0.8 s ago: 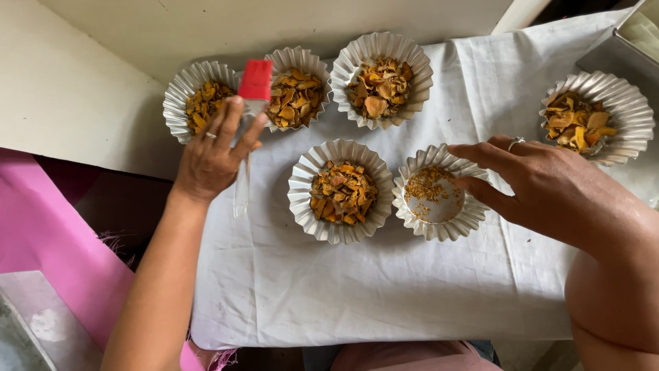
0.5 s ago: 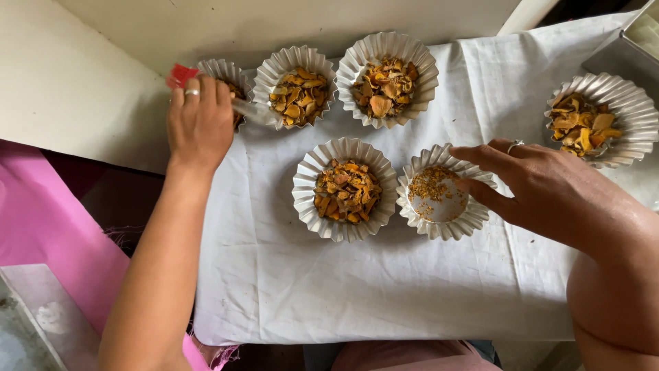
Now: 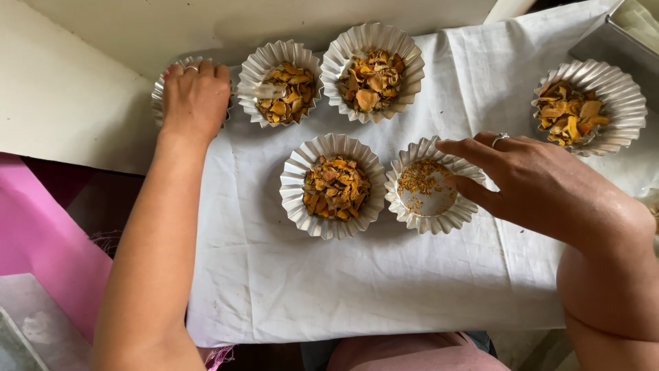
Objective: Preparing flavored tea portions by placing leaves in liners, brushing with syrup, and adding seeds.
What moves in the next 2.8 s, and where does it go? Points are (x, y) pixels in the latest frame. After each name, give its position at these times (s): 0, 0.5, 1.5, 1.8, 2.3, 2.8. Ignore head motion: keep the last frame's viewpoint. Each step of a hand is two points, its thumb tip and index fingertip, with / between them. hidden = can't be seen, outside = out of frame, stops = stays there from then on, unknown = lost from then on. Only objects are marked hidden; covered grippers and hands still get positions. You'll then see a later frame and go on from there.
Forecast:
fluted metal cup with seeds: (433, 187) (433, 187) (433, 187) (433, 187) (504, 206) (566, 249)
left hand: (207, 85)/(214, 81) (231, 95)/(219, 94) (289, 195)/(284, 168) (288, 194)/(281, 172) stops
right hand: (452, 185)/(434, 143) (440, 188)/(422, 154) (522, 188)/(511, 135) (466, 258)/(459, 199) (520, 265)/(520, 247) (605, 301)/(592, 276)

